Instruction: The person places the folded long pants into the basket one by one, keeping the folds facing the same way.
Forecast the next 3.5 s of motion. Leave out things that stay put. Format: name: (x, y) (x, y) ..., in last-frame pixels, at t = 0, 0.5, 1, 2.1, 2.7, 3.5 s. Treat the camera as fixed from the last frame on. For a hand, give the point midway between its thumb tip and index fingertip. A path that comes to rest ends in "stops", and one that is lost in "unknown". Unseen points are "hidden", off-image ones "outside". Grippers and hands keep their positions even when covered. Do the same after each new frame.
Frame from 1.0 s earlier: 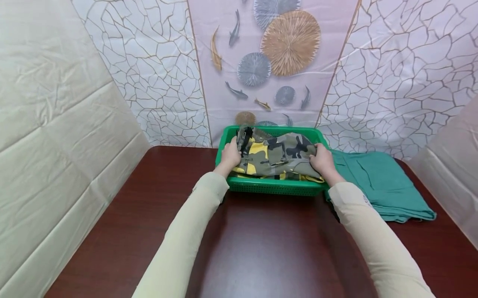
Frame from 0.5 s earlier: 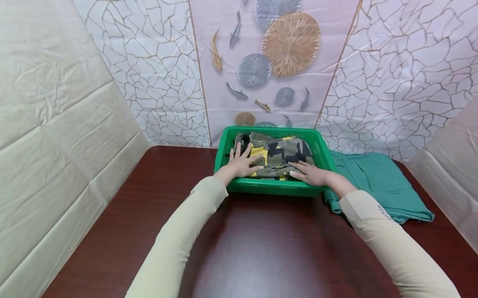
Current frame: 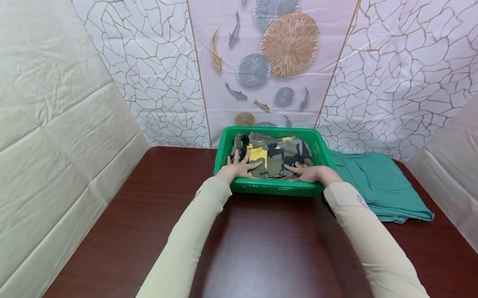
left hand: (264, 169) (262, 170) (263, 168) (264, 158) unknown
right hand: (290, 173) (290, 172) (291, 165) (294, 163) (308, 164) (336, 164)

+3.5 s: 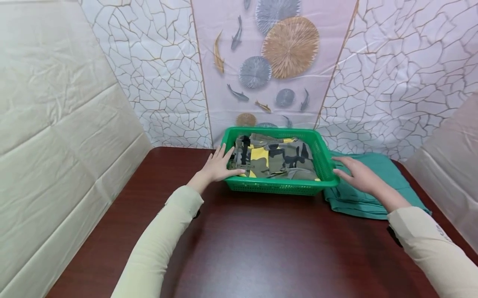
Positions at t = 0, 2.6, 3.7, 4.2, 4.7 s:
folded teal green pants: (369, 186) hidden (367, 226) (365, 236) (358, 241)

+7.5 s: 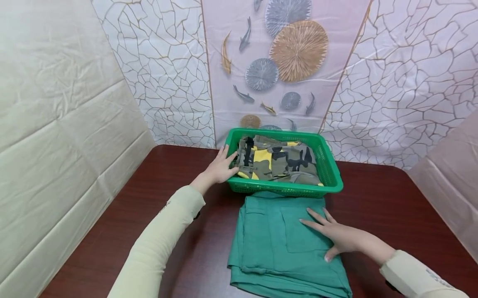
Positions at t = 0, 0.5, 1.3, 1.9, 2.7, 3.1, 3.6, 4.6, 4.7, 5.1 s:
folded teal green pants: (287, 243) (278, 242) (279, 243) (279, 243) (279, 243) (280, 244) (280, 243) (278, 236) (277, 235) (280, 228)
left hand: (243, 159) (242, 157) (221, 158) (226, 202) (236, 218) (247, 220) (247, 224) (242, 215) (242, 212) (241, 202)
right hand: (313, 238) (305, 236) (324, 213) (334, 225) (325, 231) (313, 228) unknown

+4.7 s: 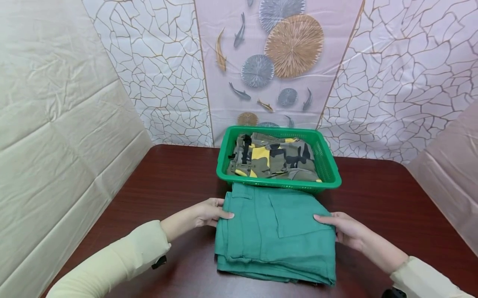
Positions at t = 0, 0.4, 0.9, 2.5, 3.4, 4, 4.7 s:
folded teal green pants: (276, 233) (278, 226) (280, 212) (281, 153) (277, 154) stops
left hand: (240, 211) (239, 201) (237, 186) (247, 138) (251, 143) (273, 164) unknown
right hand: (314, 217) (320, 209) unknown

